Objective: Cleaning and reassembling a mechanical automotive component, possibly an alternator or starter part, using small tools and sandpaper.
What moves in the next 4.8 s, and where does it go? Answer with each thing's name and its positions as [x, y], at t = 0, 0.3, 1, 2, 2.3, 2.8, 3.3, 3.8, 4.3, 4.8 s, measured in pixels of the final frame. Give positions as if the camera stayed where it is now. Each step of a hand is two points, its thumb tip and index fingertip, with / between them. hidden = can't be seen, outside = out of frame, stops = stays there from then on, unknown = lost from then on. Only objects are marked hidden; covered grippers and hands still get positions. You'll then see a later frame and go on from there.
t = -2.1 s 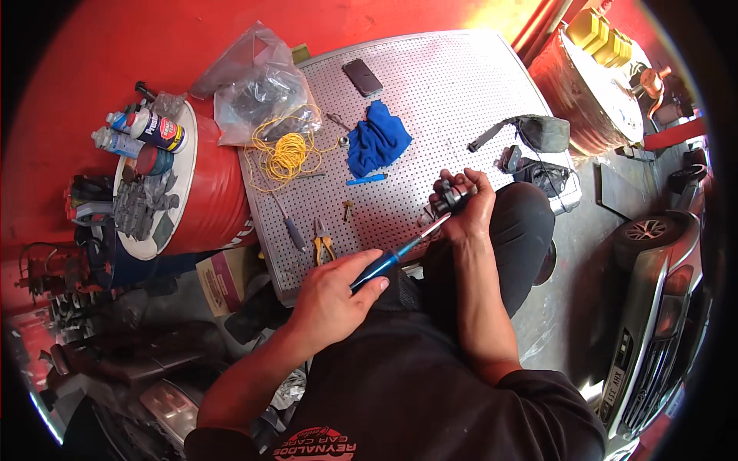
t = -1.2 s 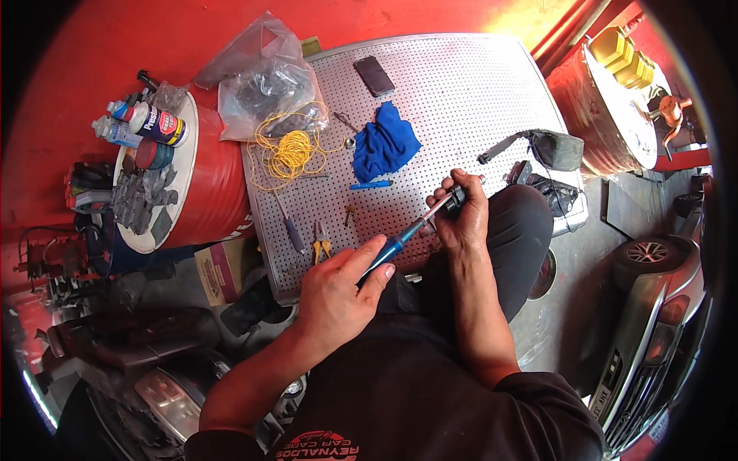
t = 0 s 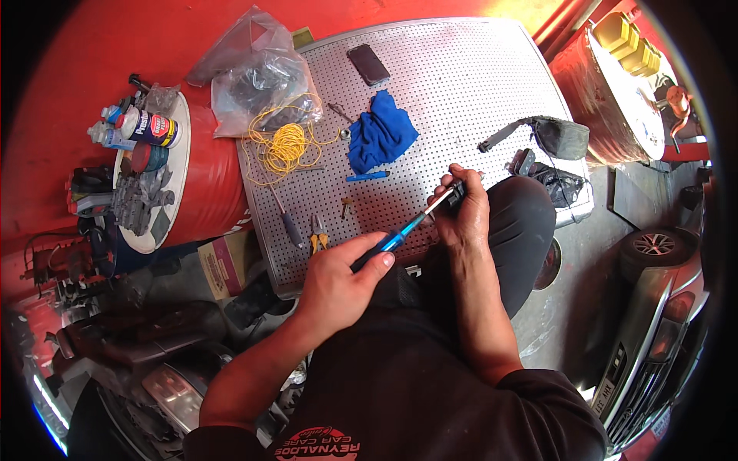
blue-handled screwdriver: [398, 237] [402, 242] [406, 219] [423, 200] [426, 220] [404, 236] [362, 279] [339, 291] [349, 265] [350, 265]
cylindrical metal pump body: [454, 195] [459, 197] [458, 200] [469, 191] [474, 190] [460, 200] [445, 222] [423, 224] [417, 218] [416, 206]
left hand: [386, 255]/[383, 237] [380, 250]/[392, 250] [392, 243]/[392, 213] [408, 216]/[399, 198] [418, 252]/[397, 259] [396, 244]/[386, 260] [369, 259]/[373, 278] [373, 261]/[364, 269] [384, 243]/[376, 247] [394, 225]/[391, 229]
right hand: [458, 169]/[450, 168] [464, 170]/[457, 170] [467, 173]/[458, 177] [481, 164]/[471, 170] [476, 170]/[468, 174] [466, 173]/[458, 178] [449, 193]/[439, 199] [431, 187]/[419, 203] [424, 186]/[414, 198] [423, 179]/[415, 193]

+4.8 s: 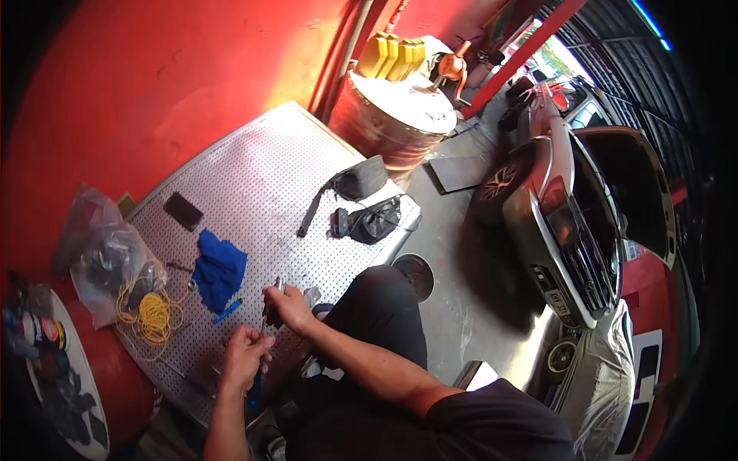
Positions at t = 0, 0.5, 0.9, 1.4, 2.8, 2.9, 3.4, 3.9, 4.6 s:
blue-handled screwdriver: [255, 380] [249, 371] [269, 324] hidden [233, 357] stops
cylindrical metal pump body: [274, 309] [270, 304] [296, 293] [285, 309] [294, 334] [299, 334] [295, 342] [256, 373] [242, 378]
left hand: [266, 333]/[266, 337] [259, 330]/[260, 334] [272, 321]/[276, 328] [267, 312]/[259, 311] [256, 343]/[259, 345] [247, 349]/[252, 351] [207, 409]/[214, 413] [253, 395]/[243, 391] [241, 397]/[231, 396]
right hand: [268, 287]/[268, 300] [262, 285]/[263, 298] [292, 270]/[289, 285] [289, 282]/[276, 297] [290, 312]/[281, 322] [294, 312]/[286, 321] [286, 325]/[282, 337] [257, 349]/[251, 360] [242, 357]/[238, 368]

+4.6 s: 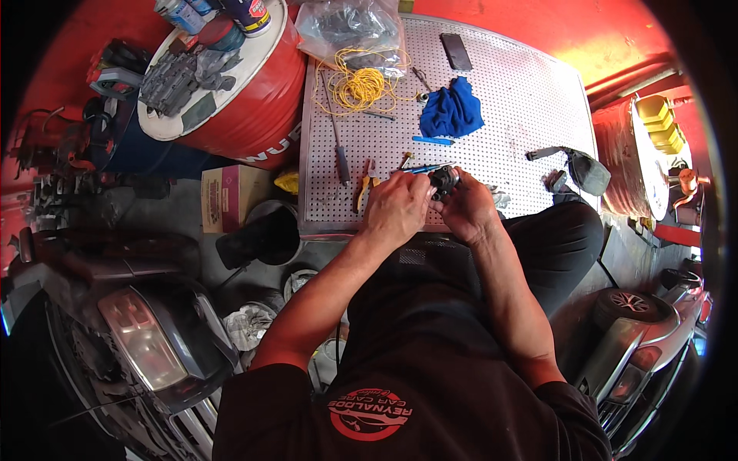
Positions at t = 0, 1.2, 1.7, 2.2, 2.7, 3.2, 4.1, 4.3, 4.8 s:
cylindrical metal pump body: [445, 180] [438, 164] [434, 168] [436, 170] [439, 167] [445, 165] [438, 170] [433, 169] [426, 169]
left hand: [428, 191]/[422, 181] [421, 175]/[421, 182] [412, 168]/[409, 162] [416, 175]/[413, 168] [416, 174]/[413, 167] [425, 177]/[419, 167] [423, 173]/[415, 170] [416, 184]/[409, 179] [406, 181]/[400, 175]
right hand: [458, 167]/[447, 171] [458, 154]/[448, 158] [454, 152]/[447, 160] [454, 154]/[444, 161] [460, 151]/[451, 158] [465, 156]/[445, 156] [459, 160]/[440, 161] [451, 160]/[434, 161] [441, 160]/[426, 162]

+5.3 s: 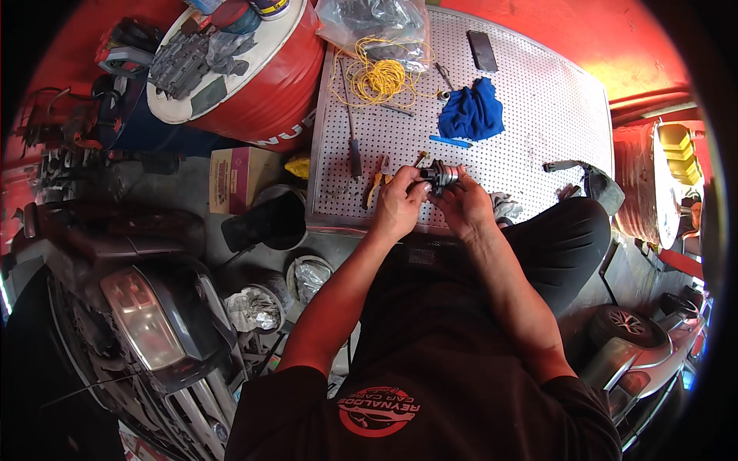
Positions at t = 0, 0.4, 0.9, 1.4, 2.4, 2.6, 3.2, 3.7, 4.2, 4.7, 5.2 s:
cylindrical metal pump body: [444, 175] [446, 172] [454, 167] [454, 168] [454, 173] [452, 174] [471, 163] [470, 154] [471, 141] stops
dark metal end cap: [428, 174] [430, 173] [434, 166] [434, 166] hidden hidden [451, 162] [453, 152] [455, 141] stops
left hand: [423, 182]/[418, 178] [419, 182]/[418, 180] [440, 171]/[440, 178] [438, 174]/[439, 183] [424, 167]/[443, 159] [417, 168]/[443, 160] [451, 174]/[451, 177] [458, 165]/[456, 170] [461, 153]/[457, 155] [454, 151]/[450, 156] [452, 151]/[451, 160]
right hand: [463, 168]/[446, 168] [465, 165]/[449, 165] [476, 159]/[463, 161] [476, 158]/[467, 162] [451, 174]/[472, 170] [453, 177]/[473, 173] [489, 155]/[487, 164] [488, 150]/[483, 157] [487, 134]/[482, 141] stops

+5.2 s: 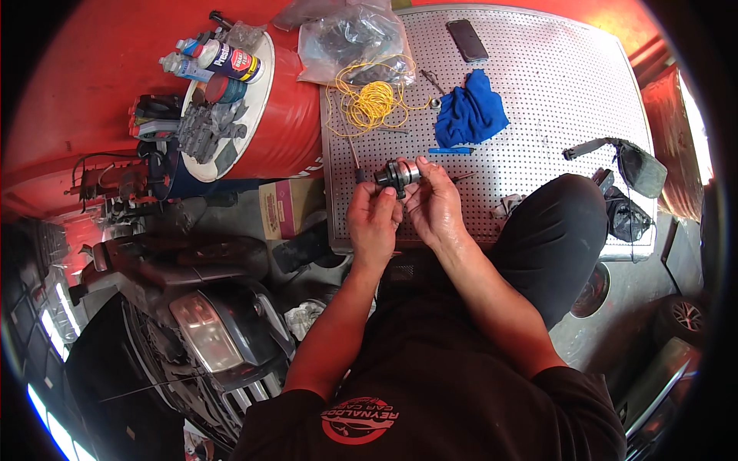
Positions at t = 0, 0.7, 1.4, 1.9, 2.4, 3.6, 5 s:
cylindrical metal pump body: [405, 173] [408, 175] [412, 190] [412, 241] [418, 251] [409, 248] [456, 220]
dark metal end cap: [384, 176] [375, 181] [378, 197] [392, 212] [401, 231] [391, 226] [409, 218]
left hand: [385, 186]/[390, 193] [372, 190]/[386, 185] [368, 205]/[381, 213] [378, 214]/[395, 225] [394, 233]/[395, 238] [387, 228]/[392, 217] [410, 218]/[407, 214]
right hand: [423, 159]/[422, 166] [425, 160]/[417, 165] [428, 171]/[413, 178] [406, 210]/[404, 212] [407, 228]/[409, 232] [401, 225]/[401, 230] [460, 198]/[449, 203]

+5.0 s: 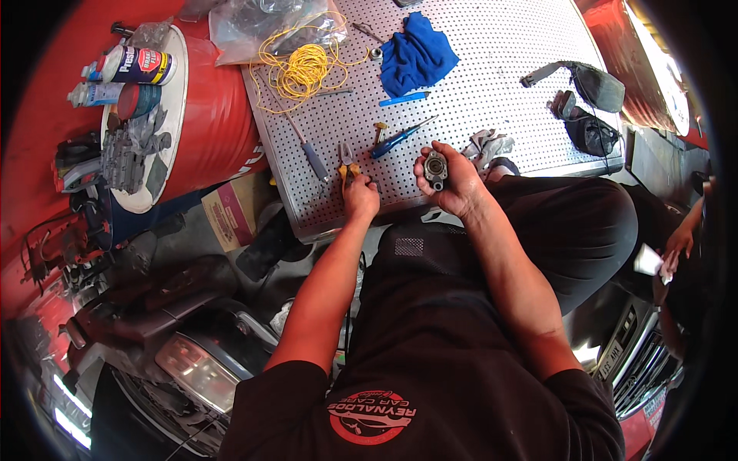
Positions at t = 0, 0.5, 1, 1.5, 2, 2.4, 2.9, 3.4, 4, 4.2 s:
cylindrical metal pump body: [436, 168] [434, 162] [436, 157] [445, 146] [420, 144] [405, 146] [401, 154] [396, 154] [399, 155] [403, 155]
left hand: [373, 182]/[368, 180] [376, 182]/[370, 179] [382, 192]/[367, 174] [397, 168]/[392, 158] [411, 156]/[415, 144] [394, 154]/[392, 151] [383, 149]/[369, 124] [374, 154]/[354, 125] [370, 153]/[358, 133] [381, 181]/[397, 149]
right hand: [434, 143]/[424, 151] [435, 140]/[422, 146] [439, 136]/[426, 140] [451, 124]/[436, 128] [425, 112]/[411, 116] [417, 117]/[404, 120] [408, 121]/[393, 126] [399, 123]/[384, 131] stops

